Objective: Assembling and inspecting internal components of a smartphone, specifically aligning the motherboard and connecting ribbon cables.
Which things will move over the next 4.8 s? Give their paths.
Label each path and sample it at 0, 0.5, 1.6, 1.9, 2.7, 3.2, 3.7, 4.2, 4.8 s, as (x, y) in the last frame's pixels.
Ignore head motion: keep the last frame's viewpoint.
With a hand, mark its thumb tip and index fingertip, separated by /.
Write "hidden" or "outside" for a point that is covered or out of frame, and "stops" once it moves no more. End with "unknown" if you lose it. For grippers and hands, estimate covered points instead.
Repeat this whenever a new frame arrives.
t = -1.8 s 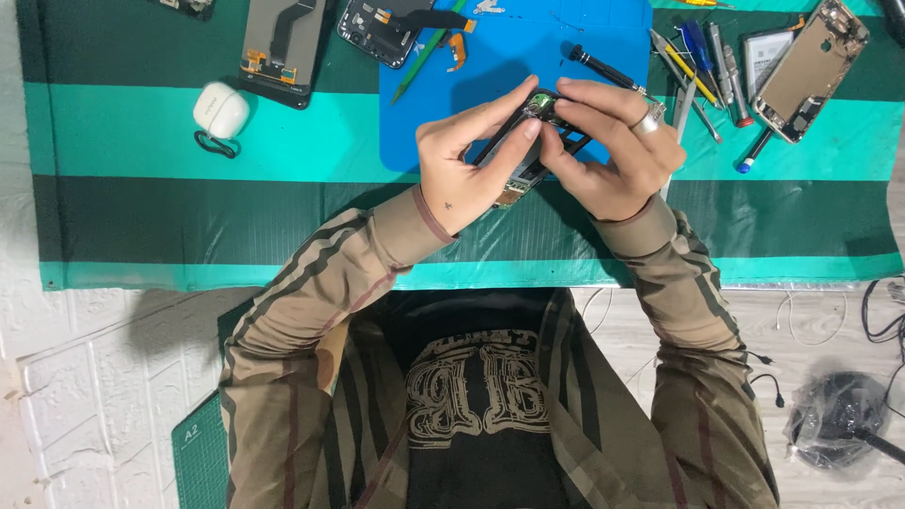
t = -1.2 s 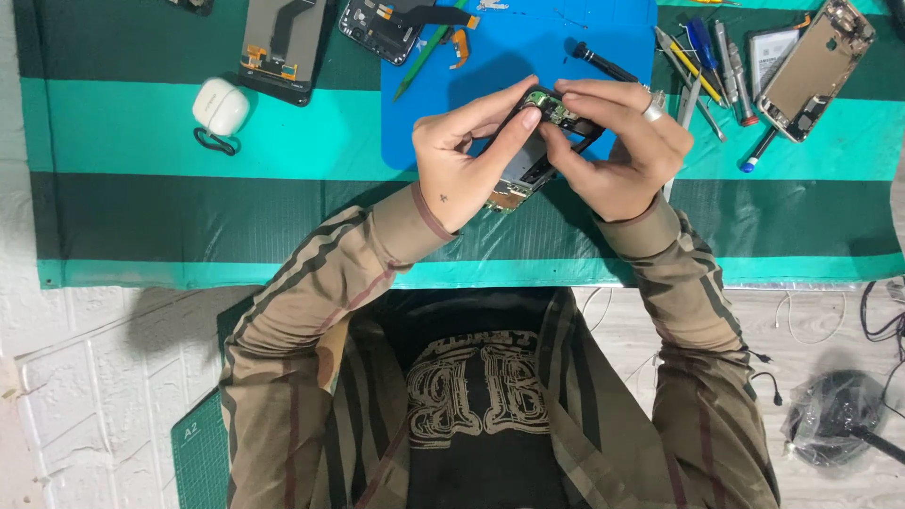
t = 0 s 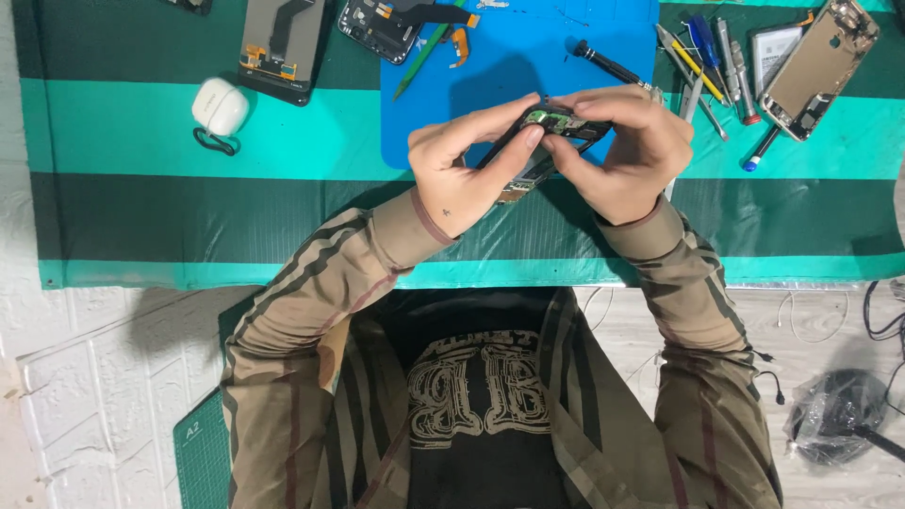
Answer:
opened smartphone chassis with circuit boards: (537, 150) (552, 173) (558, 188) (557, 173) (545, 157) stops
left hand: (535, 136)/(528, 104) (537, 177)/(535, 160) (538, 195)/(539, 178) (533, 181)/(535, 159) (525, 125)/(535, 101) (526, 121)/(541, 101) (530, 125)/(543, 105) stops
right hand: (547, 133)/(579, 113) (557, 188)/(557, 180) (549, 210)/(551, 193) (551, 192)/(564, 180) (574, 131)/(614, 67) (570, 130)/(616, 65) (567, 133)/(612, 70) stops

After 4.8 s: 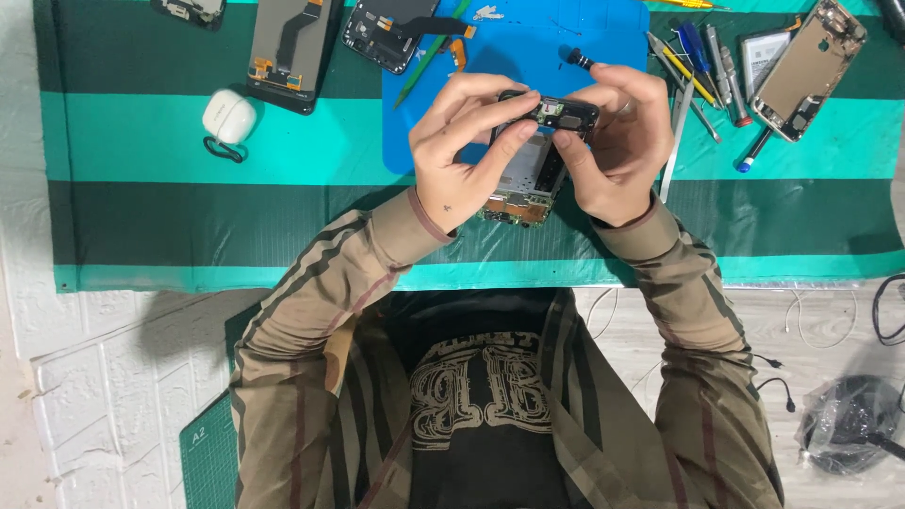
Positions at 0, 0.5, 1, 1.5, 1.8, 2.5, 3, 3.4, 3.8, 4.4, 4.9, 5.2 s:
left hand: (528, 126)/(533, 102) (529, 128)/(532, 105) (525, 118)/(526, 111) (515, 112)/(510, 103) (526, 121)/(537, 101) (524, 115)/(541, 110) (522, 110)/(526, 117) (522, 110)/(530, 108) (527, 119)/(526, 109) (525, 115)/(536, 113) (536, 139)/(527, 117) (541, 142)/(529, 122)
right hand: (561, 132)/(596, 76) (559, 135)/(595, 82) (563, 130)/(577, 104) (574, 113)/(587, 86) (566, 117)/(578, 96) (551, 132)/(563, 109) (544, 136)/(555, 113) (542, 135)/(553, 113) (542, 135)/(554, 114) (545, 135)/(556, 113) (553, 149)/(564, 116) (550, 145)/(559, 123)

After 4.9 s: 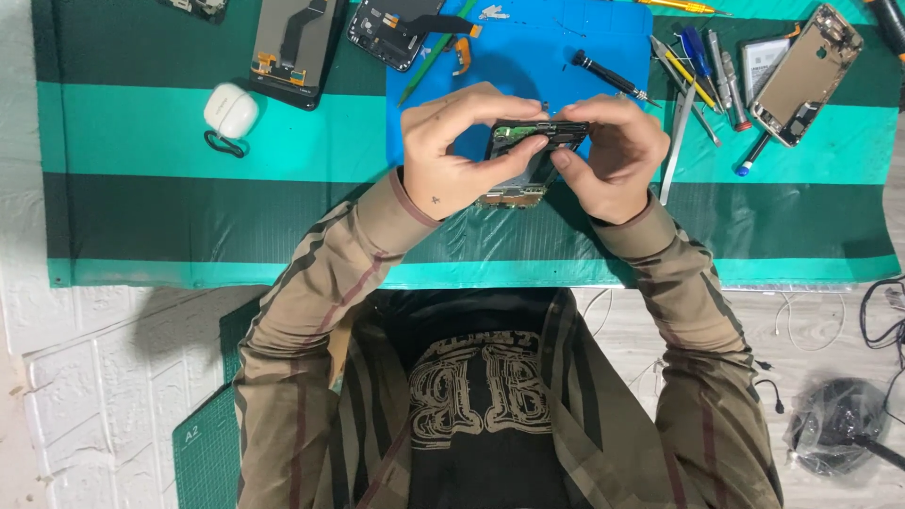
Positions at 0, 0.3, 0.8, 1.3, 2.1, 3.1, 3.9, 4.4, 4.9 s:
opened smartphone chassis with circuit boards: (527, 160) (532, 160) (539, 157) (460, 156) (477, 143) (542, 150) (538, 146) (537, 134) (539, 99)
left hand: (544, 137)/(536, 115) (549, 141)/(538, 120) (554, 162)/(536, 144) (468, 162)/(445, 146) (478, 153)/(459, 130) (555, 157)/(543, 133) (550, 146)/(540, 119) (537, 122)/(535, 121) (487, 72)/(481, 49)
right hand: (558, 148)/(570, 115) (556, 144)/(565, 122) (558, 158)/(562, 141) (477, 163)/(470, 138) (486, 143)/(484, 128) (562, 146)/(565, 134) (562, 138)/(564, 121) (564, 120)/(567, 92) (569, 95)/(569, 79)

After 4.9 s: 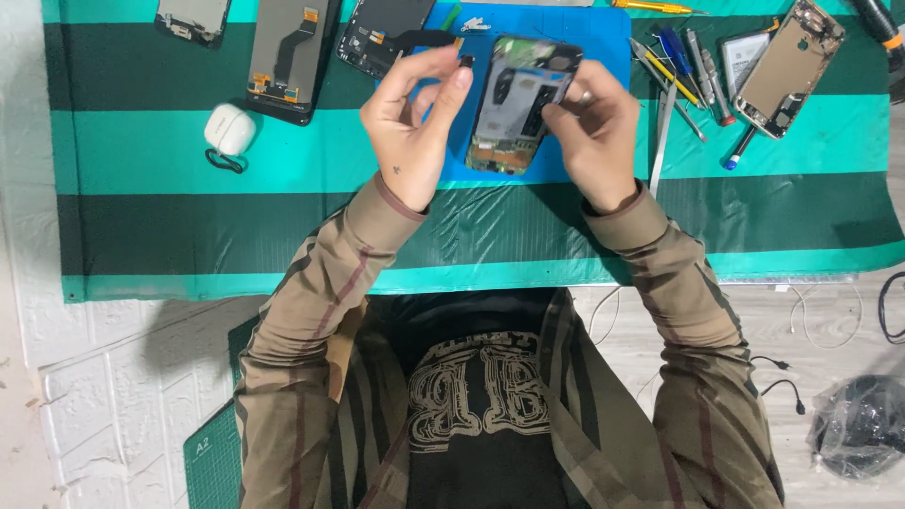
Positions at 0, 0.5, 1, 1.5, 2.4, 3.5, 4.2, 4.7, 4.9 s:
opened smartphone chassis with circuit boards: (520, 106) (588, 55) (596, 63) (597, 62) (618, 53) (581, 48) (531, 88) (511, 102) (507, 103)
small black phone component: (465, 62) (479, 73) (483, 83) (477, 81) (484, 127) hidden hidden hidden hidden
left hand: (464, 82)/(458, 60) (478, 89)/(482, 60) (483, 95)/(478, 72) (480, 94)/(476, 72) (482, 128)/(486, 125) (494, 104)/(496, 68) (492, 92)/(436, 30) (478, 93)/(429, 32) (475, 94)/(429, 33)
right hand: (550, 101)/(547, 85) (618, 71)/(635, 62) (630, 81)/(653, 66) (631, 80)/(652, 42) (665, 72)/(706, 22) (605, 79)/(631, 98) (518, 121)/(532, 114) (500, 144)/(531, 117) (496, 149)/(531, 131)

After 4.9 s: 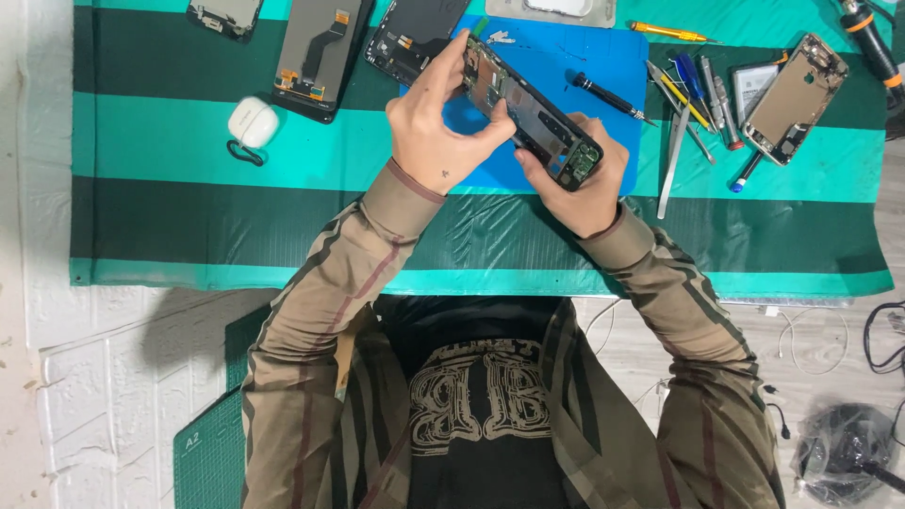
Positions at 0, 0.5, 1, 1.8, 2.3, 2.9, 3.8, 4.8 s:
opened smartphone chassis with circuit boards: (532, 113) (566, 92) (567, 108) (565, 101) (583, 102) (574, 89) (575, 90) (582, 93)
left hand: (499, 103)/(463, 41) (530, 111)/(486, 31) (514, 98)/(489, 61) (517, 94)/(489, 55) (527, 102)/(507, 94) (525, 129)/(490, 33) (524, 132)/(495, 36) (520, 135)/(503, 53)
right hand: (518, 157)/(553, 141) (550, 131)/(572, 113) (559, 131)/(593, 129) (558, 126)/(593, 121) (571, 119)/(600, 111) (561, 135)/(567, 121) (565, 137)/(585, 85) (570, 138)/(605, 80)

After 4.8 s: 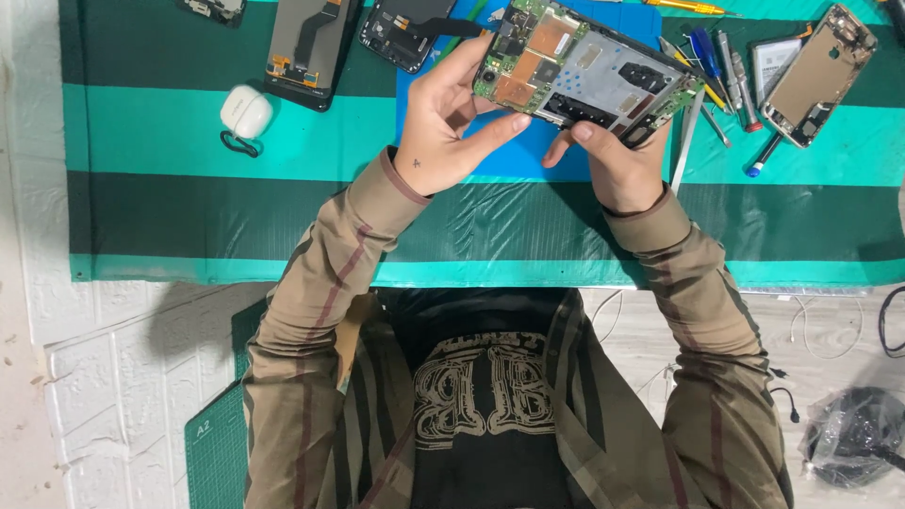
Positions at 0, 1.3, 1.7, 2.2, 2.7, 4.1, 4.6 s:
opened smartphone chassis with circuit boards: (585, 75) (593, 83) (592, 90) (592, 122) (578, 135) (579, 99) (582, 96)
left hand: (520, 121)/(500, 33) (514, 113)/(487, 15) (517, 108)/(496, 17) (517, 109)/(536, 29) (514, 110)/(538, 35) (500, 93)/(542, 86) (510, 97)/(556, 93)
right hand: (573, 124)/(610, 60) (579, 176)/(654, 106) (566, 188)/(563, 170) (570, 159)/(534, 156) (605, 130)/(525, 142) (593, 96)/(621, 94) (587, 105)/(630, 89)

